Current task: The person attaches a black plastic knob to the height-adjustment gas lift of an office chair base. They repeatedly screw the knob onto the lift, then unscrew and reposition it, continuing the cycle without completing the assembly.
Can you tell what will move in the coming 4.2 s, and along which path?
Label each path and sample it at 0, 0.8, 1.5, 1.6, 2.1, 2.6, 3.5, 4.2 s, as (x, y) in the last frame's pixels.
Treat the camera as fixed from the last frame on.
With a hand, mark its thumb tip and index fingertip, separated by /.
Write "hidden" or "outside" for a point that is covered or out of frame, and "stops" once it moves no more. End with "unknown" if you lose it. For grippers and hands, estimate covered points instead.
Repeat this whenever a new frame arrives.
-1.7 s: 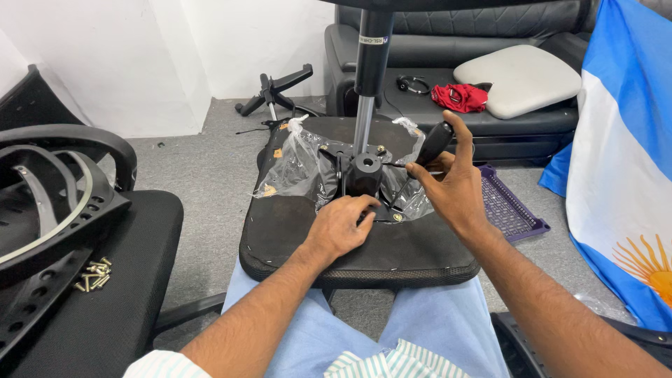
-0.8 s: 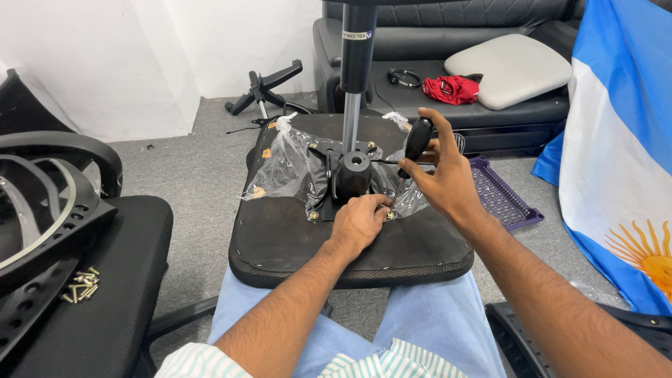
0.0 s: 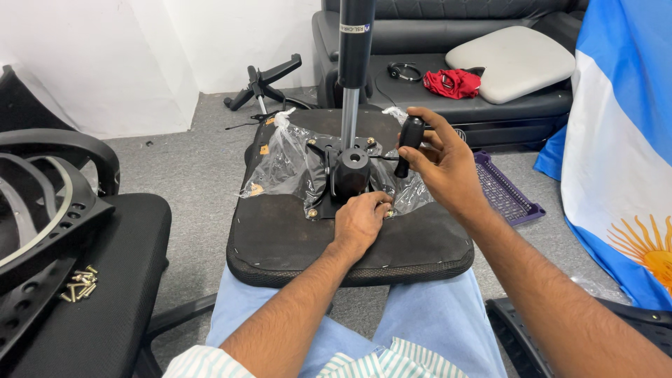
right hand: (402, 153)/(411, 114) (416, 150)/(423, 112) (414, 148)/(430, 116) (413, 148)/(433, 115) (397, 152)/(414, 117) (405, 147)/(409, 114) (406, 141)/(413, 113) (404, 149)/(410, 114)

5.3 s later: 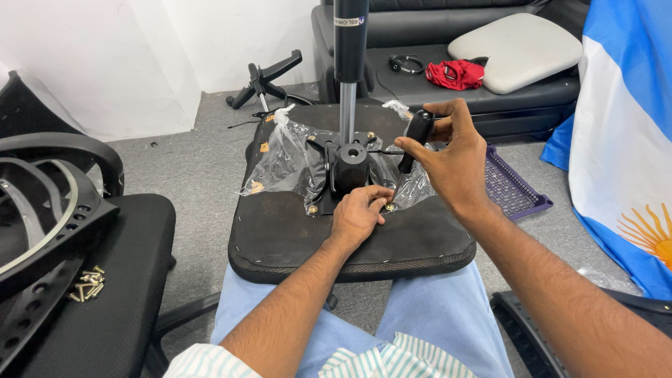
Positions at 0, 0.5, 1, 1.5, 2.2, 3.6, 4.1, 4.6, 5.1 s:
black-handled screwdriver: (414, 143) (406, 143) (408, 145) (408, 146) (408, 146) (405, 144) (400, 148) (407, 145) (405, 146)
left hand: (385, 200)/(392, 193) (394, 200)/(393, 194) (389, 197)/(393, 192) (390, 197)/(393, 191) (392, 198)/(395, 193) (407, 168)/(396, 138) (407, 163)/(401, 148) (409, 162)/(403, 146) (413, 165)/(395, 149)
right hand: (398, 139)/(427, 111) (400, 138)/(410, 110) (395, 137)/(421, 116) (401, 141)/(416, 111) (402, 137)/(417, 114) (406, 134)/(421, 115) (400, 147)/(402, 120) (396, 146)/(412, 119) (389, 153)/(416, 126)

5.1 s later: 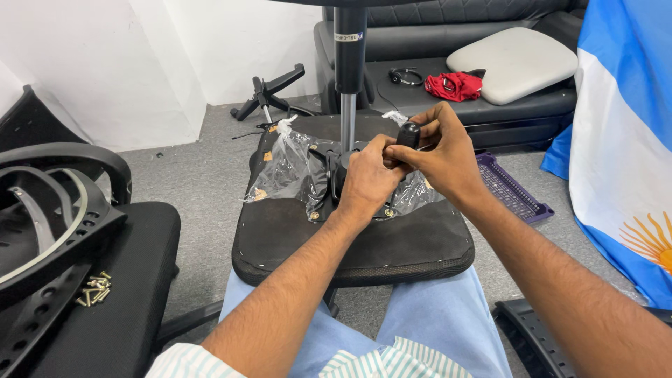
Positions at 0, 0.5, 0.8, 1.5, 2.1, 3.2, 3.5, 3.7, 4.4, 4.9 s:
black-handled screwdriver: (405, 145) (408, 147) (412, 144) (419, 138) (412, 144) (418, 139) (414, 139) (410, 141) (400, 142) (408, 144)
left hand: (413, 163)/(396, 148) (410, 160)/(403, 150) (414, 169)/(401, 157) (422, 169)/(411, 148) (410, 163)/(413, 147) (414, 163)/(419, 151) (417, 164)/(418, 151) (413, 163)/(414, 155) (406, 164)/(404, 156) (413, 165)/(410, 159)
right hand: (390, 151)/(416, 126) (403, 153)/(408, 128) (390, 146)/(426, 133) (403, 141)/(432, 128) (416, 148)/(414, 112) (412, 140)/(428, 123) (410, 140)/(422, 115) (414, 145)/(411, 109) (394, 145)/(406, 121) (407, 149)/(402, 118)

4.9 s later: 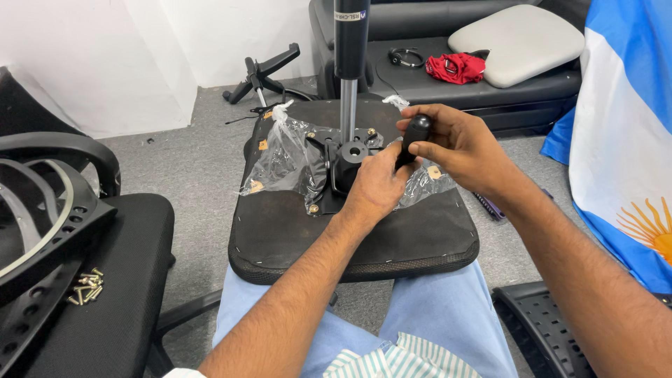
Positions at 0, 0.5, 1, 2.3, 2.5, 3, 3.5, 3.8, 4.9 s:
right hand: (412, 147)/(406, 112) (401, 143)/(424, 120) (418, 137)/(416, 106) (417, 136)/(415, 105) (420, 136)/(416, 105) (416, 136)/(414, 108) (411, 134)/(420, 106) (417, 137)/(412, 108) (415, 142)/(408, 107)

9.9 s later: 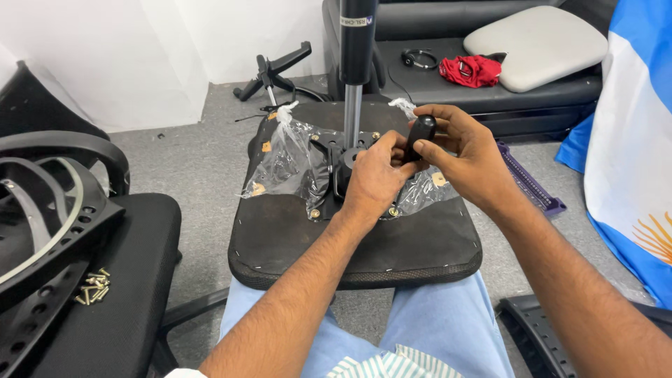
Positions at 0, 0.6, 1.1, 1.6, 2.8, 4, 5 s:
left hand: (425, 163)/(409, 153) (420, 163)/(422, 152) (421, 163)/(416, 163) (418, 161)/(413, 152) (421, 169)/(413, 155) (417, 175)/(412, 168) (423, 177)/(421, 164)
right hand: (417, 145)/(417, 113) (412, 147)/(429, 120) (416, 144)/(413, 116) (414, 145)/(409, 110) (421, 147)/(423, 119) (414, 152)/(418, 118) (414, 146)/(446, 131)

